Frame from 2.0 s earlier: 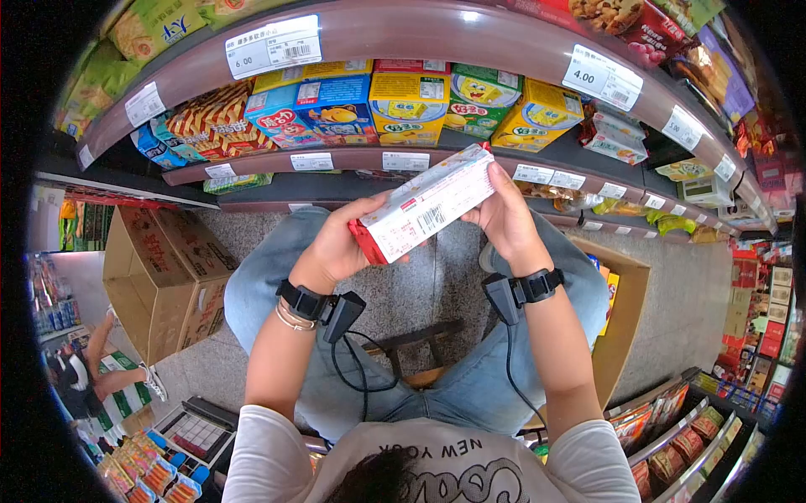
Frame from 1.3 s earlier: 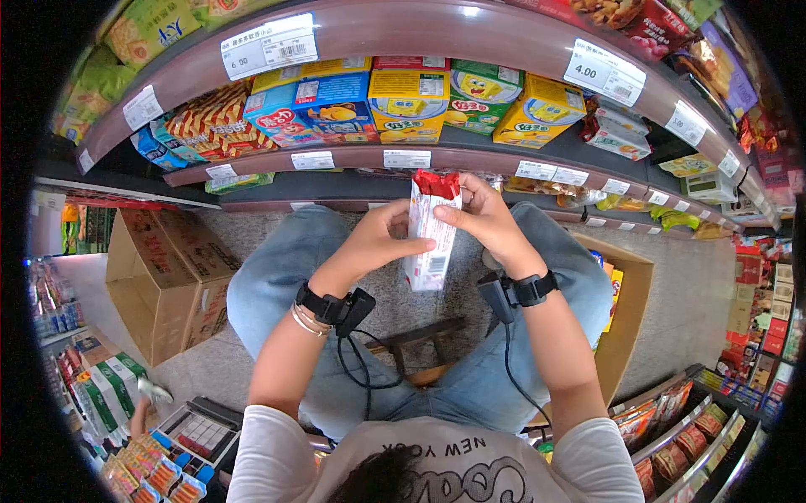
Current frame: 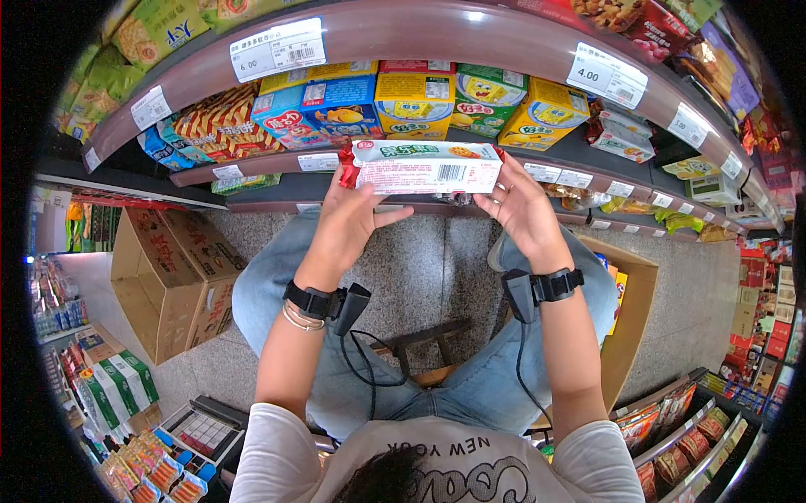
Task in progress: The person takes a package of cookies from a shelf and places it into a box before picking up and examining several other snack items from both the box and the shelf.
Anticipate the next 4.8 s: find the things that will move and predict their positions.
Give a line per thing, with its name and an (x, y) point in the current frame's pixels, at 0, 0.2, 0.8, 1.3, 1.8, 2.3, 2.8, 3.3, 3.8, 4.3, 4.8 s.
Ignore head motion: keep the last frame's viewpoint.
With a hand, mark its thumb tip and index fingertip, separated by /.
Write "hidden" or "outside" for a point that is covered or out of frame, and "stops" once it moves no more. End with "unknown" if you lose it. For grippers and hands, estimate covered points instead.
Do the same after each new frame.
white fruit jam cookie pack with red ends: (422, 167) (435, 176) (570, 244) (646, 241) (639, 171) (629, 166) stops
blue mini Oreo cup: (601, 260) (601, 260) (601, 260) (601, 260) (600, 263) (599, 265) (598, 268) (591, 267) (588, 269) (612, 314) (599, 291)
left hand: (365, 179)/(376, 152) (351, 168)/(386, 159) (517, 222)/(531, 231) (633, 241)/(621, 202) (616, 169)/(611, 143) (616, 182)/(608, 148) (632, 241)/(634, 224) (645, 258)/(644, 248) (647, 258)/(645, 248) (644, 311)/(635, 296) (630, 288)/(628, 273)
right hand: (509, 163)/(492, 151) (517, 170)/(503, 156) (641, 259)/(640, 223) (676, 274)/(680, 255) (660, 191)/(669, 181) (643, 182)/(656, 170) (612, 270)/(617, 270) (588, 275)/(612, 266) (586, 273)/(609, 266) (649, 331)/(657, 307) (643, 310)/(659, 297)

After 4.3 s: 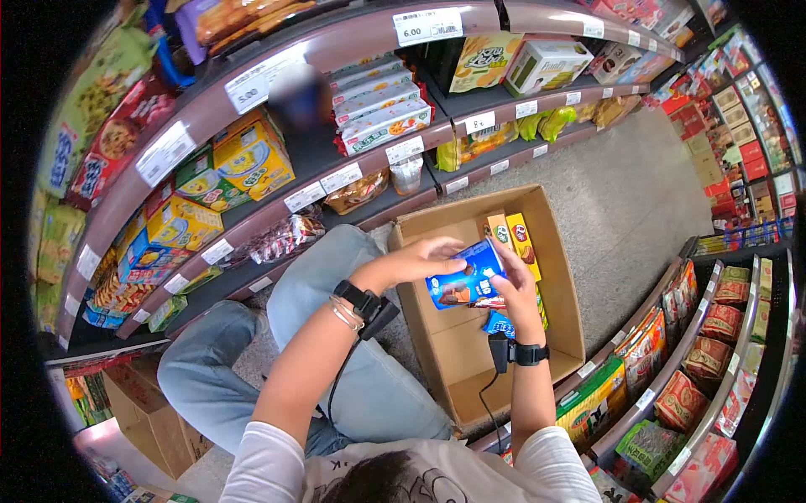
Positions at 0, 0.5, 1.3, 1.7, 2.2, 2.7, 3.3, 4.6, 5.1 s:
blue mini Oreo cup: (466, 275) (411, 273) (403, 260) (420, 245) (422, 239) (383, 208) (319, 144) (304, 133) (304, 132)
left hand: (462, 262)/(464, 246) (390, 256)/(407, 236) (381, 255)/(376, 216) (390, 265)/(383, 235) (388, 260)/(385, 225) (341, 220)/(351, 201) (286, 182)/(296, 175) (293, 184)/(301, 172) (385, 222)/(386, 215)
right hand: (490, 278)/(496, 242) (434, 267)/(472, 235) (400, 275)/(435, 223) (428, 253)/(444, 221) (427, 253)/(445, 223) (356, 244)/(409, 185) (294, 170)/(325, 138) (310, 155)/(311, 129) (415, 218)/(424, 206)

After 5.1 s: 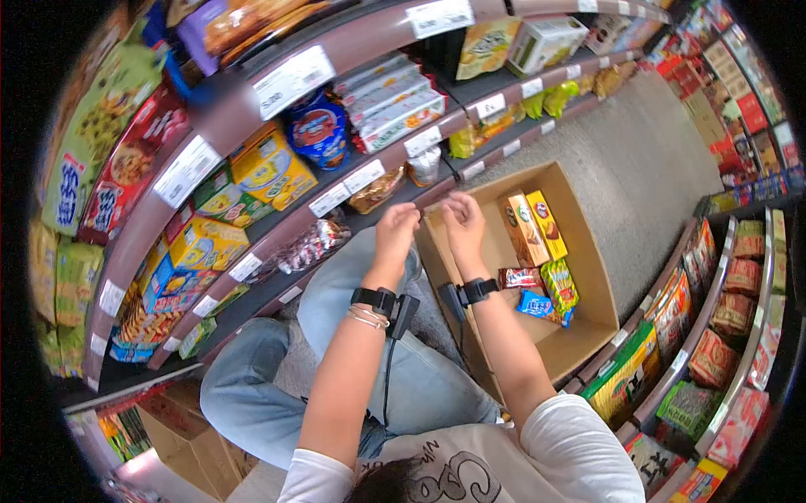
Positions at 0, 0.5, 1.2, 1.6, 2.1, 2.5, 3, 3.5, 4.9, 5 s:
orange Q-ti cake box: (524, 229) (524, 229) (528, 227) (544, 258) (368, 330) (264, 326) (281, 328) (285, 341) (290, 327) (287, 324)
left hand: (417, 213)/(415, 207) (506, 237)/(502, 232) (520, 239)/(516, 232) (488, 238)/(467, 223) (271, 358)/(280, 326) (205, 357)/(215, 339) (218, 351)/(231, 334) (234, 341)/(247, 331) (223, 359)/(228, 339) (218, 358)/(222, 339)
right hand: (444, 206)/(451, 194) (527, 266)/(541, 266) (536, 250)/(549, 247) (596, 281)/(592, 265) (444, 317)/(429, 276) (257, 292)/(260, 292) (275, 294)/(277, 287) (268, 350)/(254, 317) (287, 305)/(305, 279) (289, 307)/(304, 280)

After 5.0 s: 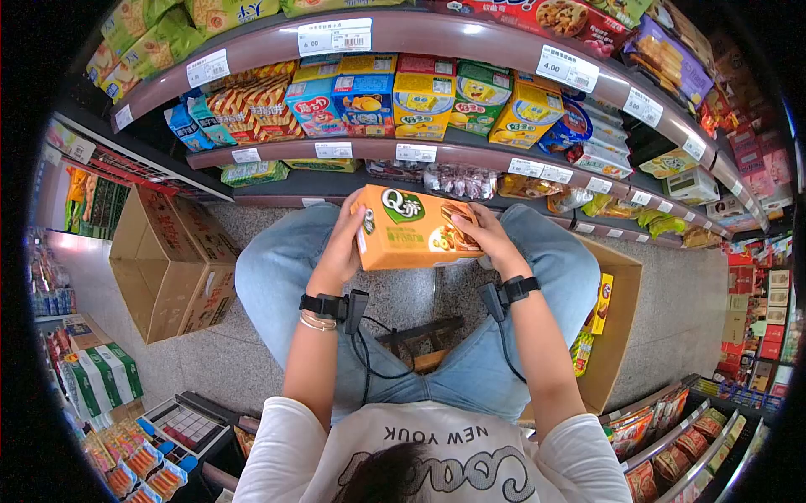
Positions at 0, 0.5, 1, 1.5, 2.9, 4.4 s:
orange Q-ti cake box: (419, 228) (416, 223) (420, 232) (420, 233) (424, 237) (607, 271)
left hand: (360, 203)/(371, 190) (342, 205)/(356, 198) (358, 209)/(377, 211) (360, 212)/(377, 214) (364, 227)/(366, 204) (552, 252)/(554, 226)
right hand: (456, 217)/(464, 206) (479, 203)/(467, 198) (474, 215)/(466, 206) (473, 209)/(468, 203) (481, 242)/(487, 197) (667, 311)/(661, 280)

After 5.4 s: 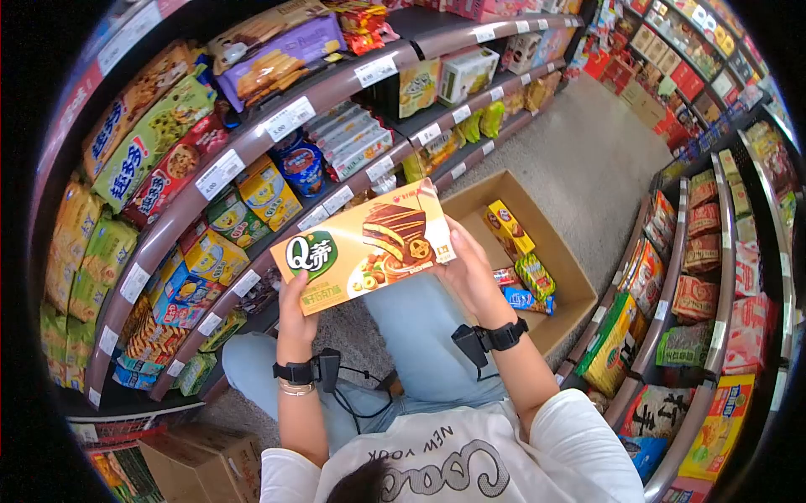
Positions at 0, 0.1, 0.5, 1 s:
orange Q-ti cake box: (363, 246) (362, 247) (327, 242) (332, 192)
left hand: (300, 272)/(308, 257) (297, 271)/(300, 254) (285, 279)/(277, 258) (304, 235)/(289, 220)
right hand: (455, 232)/(434, 216) (452, 230)/(431, 217) (375, 214)/(369, 198) (373, 162)/(359, 154)

